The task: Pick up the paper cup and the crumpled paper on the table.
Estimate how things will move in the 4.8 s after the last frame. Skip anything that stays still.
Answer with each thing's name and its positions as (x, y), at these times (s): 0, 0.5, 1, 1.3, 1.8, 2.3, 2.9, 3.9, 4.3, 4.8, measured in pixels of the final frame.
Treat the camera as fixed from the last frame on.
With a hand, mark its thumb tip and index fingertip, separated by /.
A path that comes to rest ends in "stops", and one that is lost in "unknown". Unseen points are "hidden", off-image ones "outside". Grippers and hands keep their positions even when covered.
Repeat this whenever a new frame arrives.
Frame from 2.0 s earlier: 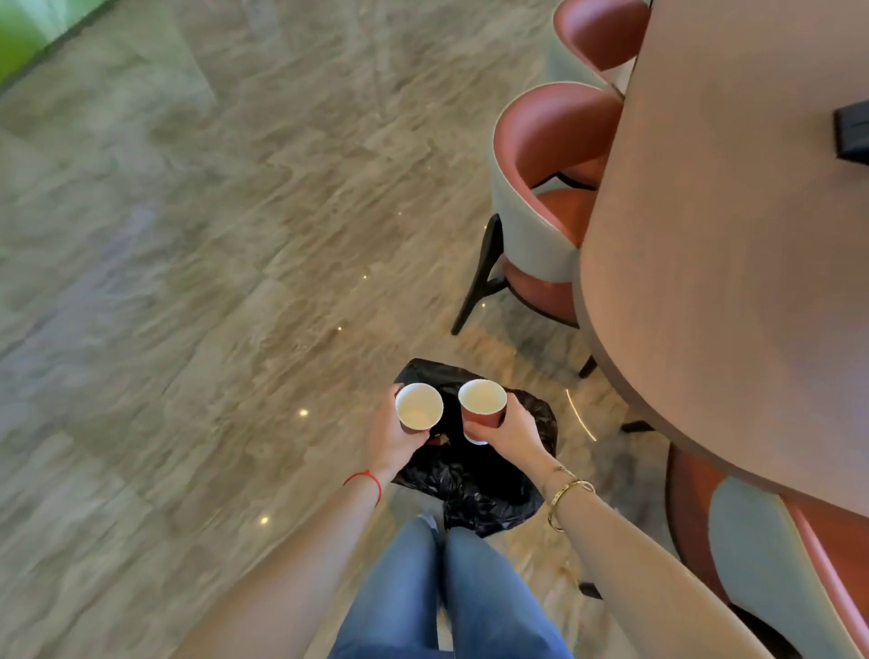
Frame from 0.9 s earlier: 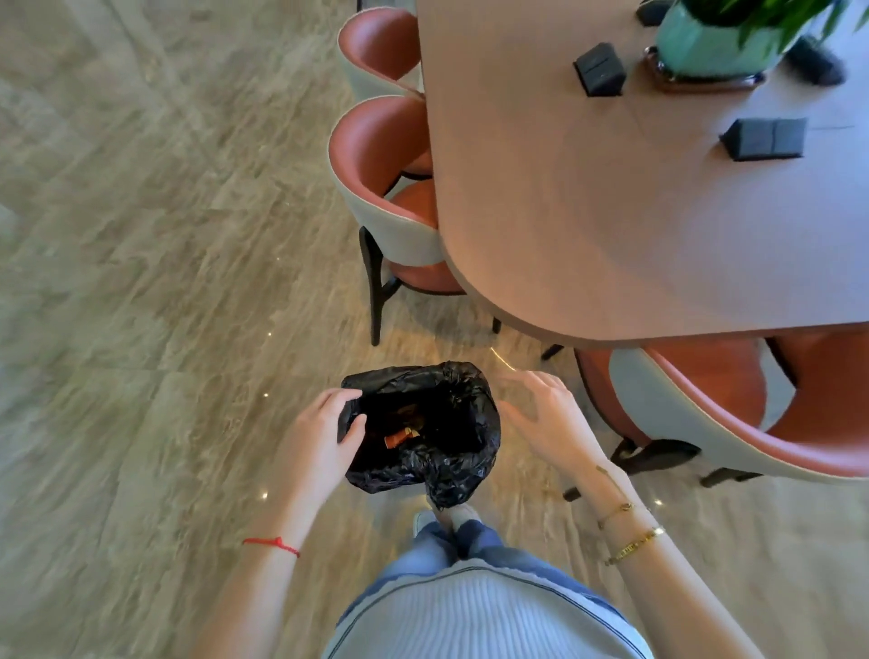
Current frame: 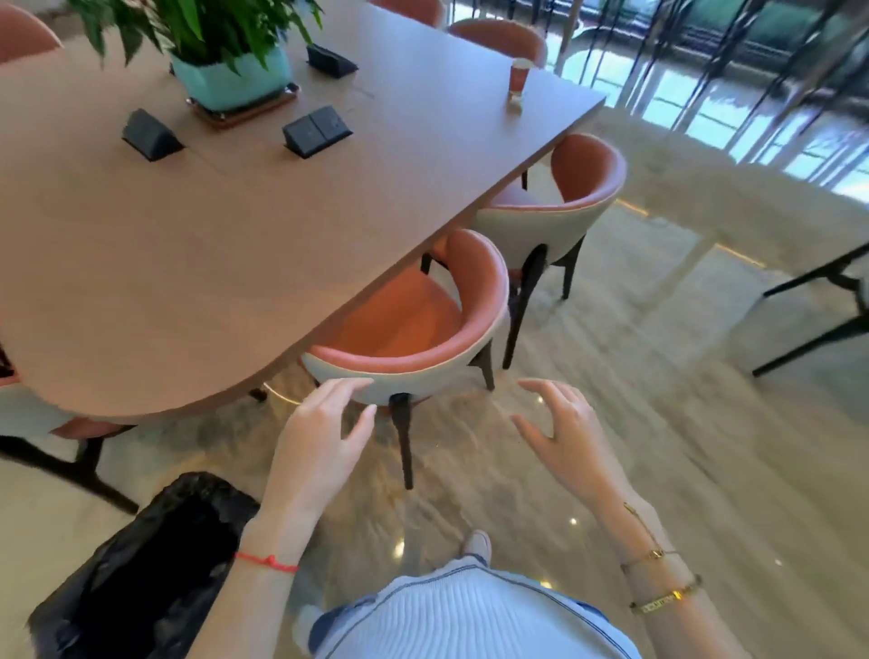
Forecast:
left hand: (372, 408)/(371, 381) (583, 293)/(587, 271) (713, 164)/(720, 150) (747, 125)/(753, 113) (807, 66)/(810, 58) (825, 33)/(828, 26) outside outside outside outside
right hand: (513, 417)/(519, 386) (712, 352)/(726, 333) (801, 217)/(820, 206) (820, 176)/(839, 168) outside outside outside outside outside outside

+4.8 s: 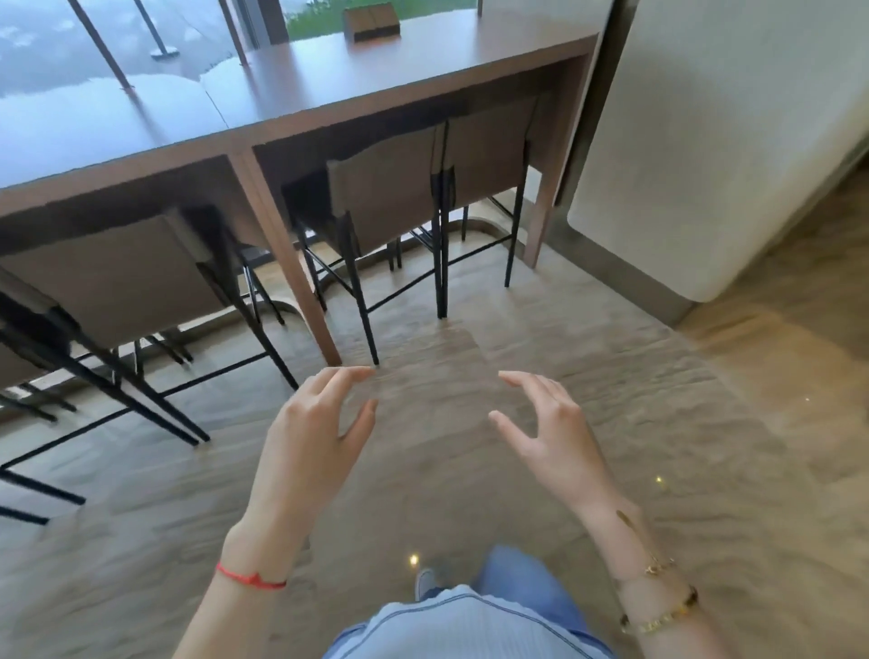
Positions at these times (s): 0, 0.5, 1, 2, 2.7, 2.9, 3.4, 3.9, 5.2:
left hand: (372, 405)/(373, 376) (537, 309)/(541, 290) (776, 271)/(783, 258) outside outside outside outside outside outside
right hand: (493, 415)/(498, 378) (633, 357)/(646, 331) outside outside outside outside outside outside outside

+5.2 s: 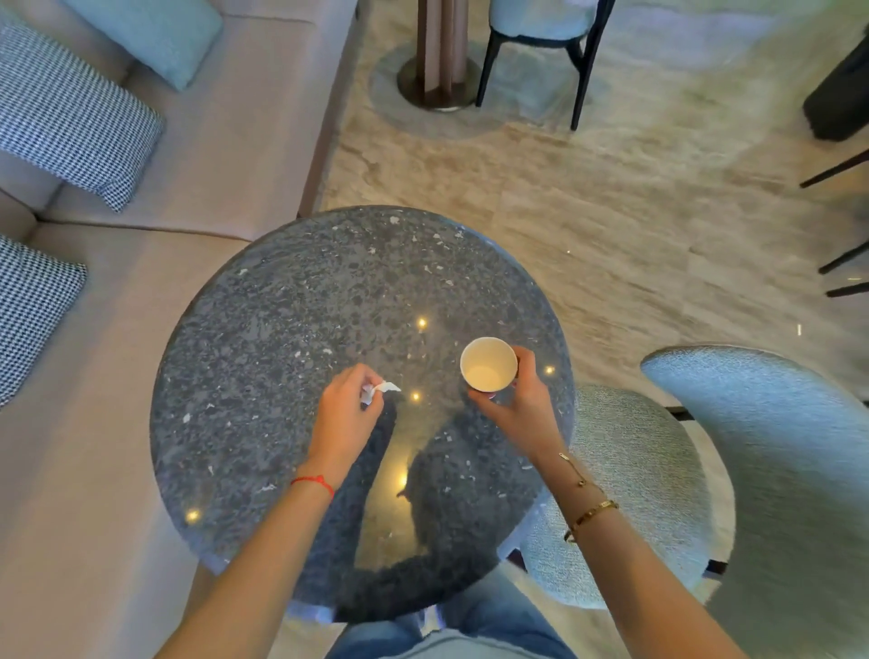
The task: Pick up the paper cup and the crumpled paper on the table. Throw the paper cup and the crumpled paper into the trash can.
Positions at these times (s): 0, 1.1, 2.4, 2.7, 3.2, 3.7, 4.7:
red paper cup: (489, 368) outside outside outside outside outside outside
crumpled white paper: (379, 391) outside outside outside outside outside outside
left hand: (378, 395)/(378, 393) outside outside outside outside outside outside
right hand: (468, 395)/(500, 356) outside outside outside outside outside outside

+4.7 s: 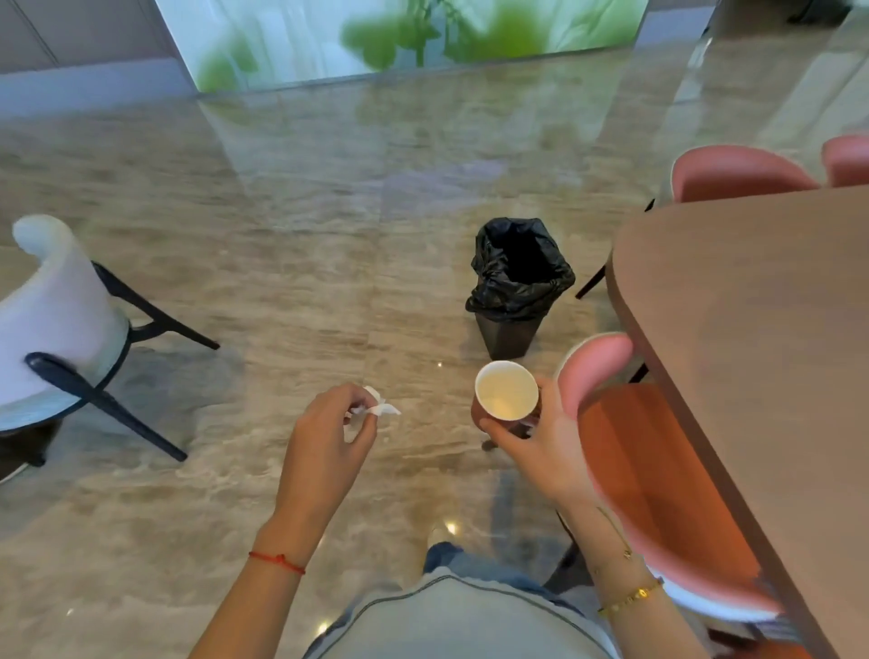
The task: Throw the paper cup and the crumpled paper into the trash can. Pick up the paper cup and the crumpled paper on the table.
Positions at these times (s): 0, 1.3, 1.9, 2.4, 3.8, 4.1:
red paper cup: (505, 395) (535, 146) (557, 169) hidden hidden hidden
crumpled white paper: (376, 406) (486, 129) (532, 154) hidden hidden hidden
left hand: (374, 419)/(377, 413) (482, 134)/(486, 127) (530, 152)/(534, 150) (531, 140)/(536, 142) (511, 222)/(523, 226) (498, 307)/(509, 312)
right hand: (483, 420)/(518, 383) (518, 151)/(549, 142) (541, 167)/(566, 174) (559, 176)/(576, 182) (453, 288)/(475, 299) (411, 385)/(428, 410)

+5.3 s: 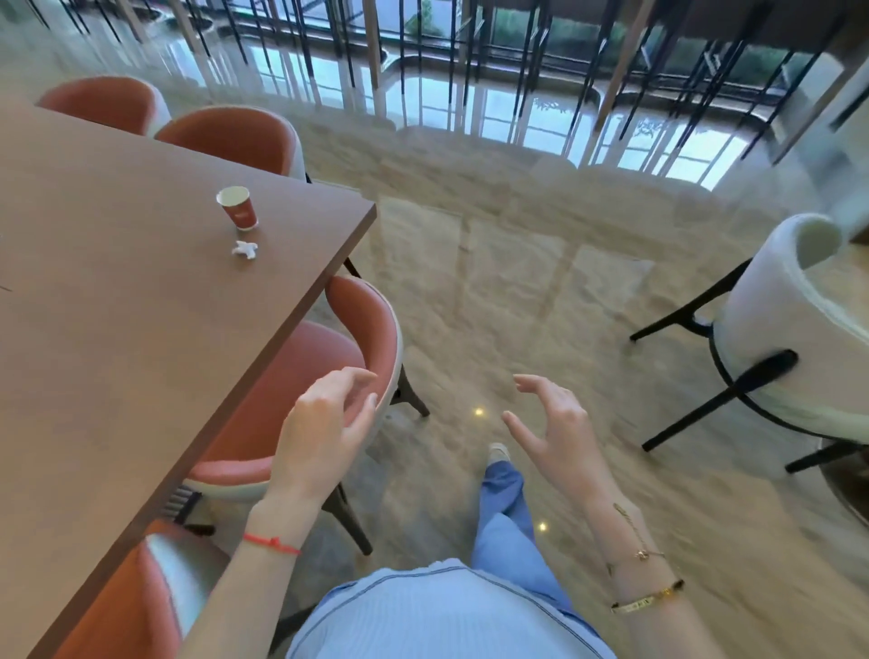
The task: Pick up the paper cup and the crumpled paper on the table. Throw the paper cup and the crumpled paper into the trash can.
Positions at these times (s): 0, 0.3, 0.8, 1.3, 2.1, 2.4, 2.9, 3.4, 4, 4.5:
red paper cup: (238, 208) (238, 208) (238, 208) (238, 208) (238, 208) (232, 203) (231, 178) (265, 189) (390, 277) (439, 398)
crumpled white paper: (244, 250) (244, 250) (244, 250) (244, 250) (244, 250) (245, 243) (241, 224) (290, 243) (459, 330) (550, 437)
left hand: (371, 400)/(373, 380) (419, 273)/(418, 260) (388, 205)/(388, 199) (293, 201)/(281, 196) (243, 228)/(223, 223) (243, 230)/(233, 225) (244, 208)/(235, 206) (304, 220)/(289, 214) (475, 297)/(462, 299) (562, 399)/(561, 410)
right hand: (506, 418)/(515, 384) (518, 285)/(520, 262) (470, 187)/(462, 171) (354, 146)/(339, 131) (238, 184)/(212, 162) (239, 193)/(214, 182) (241, 166)/(213, 156) (284, 172)/(248, 166) (421, 253)/(376, 256) (475, 364)/(432, 392)

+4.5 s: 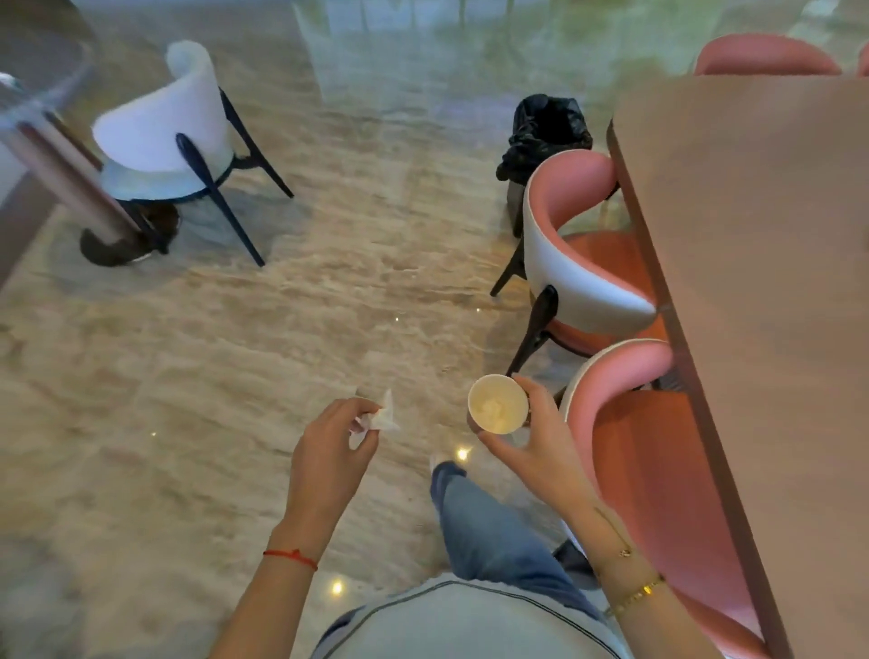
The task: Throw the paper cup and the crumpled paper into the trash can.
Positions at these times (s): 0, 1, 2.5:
red paper cup: (497, 406) (490, 133) (571, 58)
crumpled white paper: (379, 416) (414, 136) (555, 43)
left hand: (376, 433)/(377, 414) (412, 123)/(415, 112) (555, 22)/(561, 20)
right hand: (478, 432)/(508, 378) (476, 121)/(494, 100) (561, 32)/(588, 35)

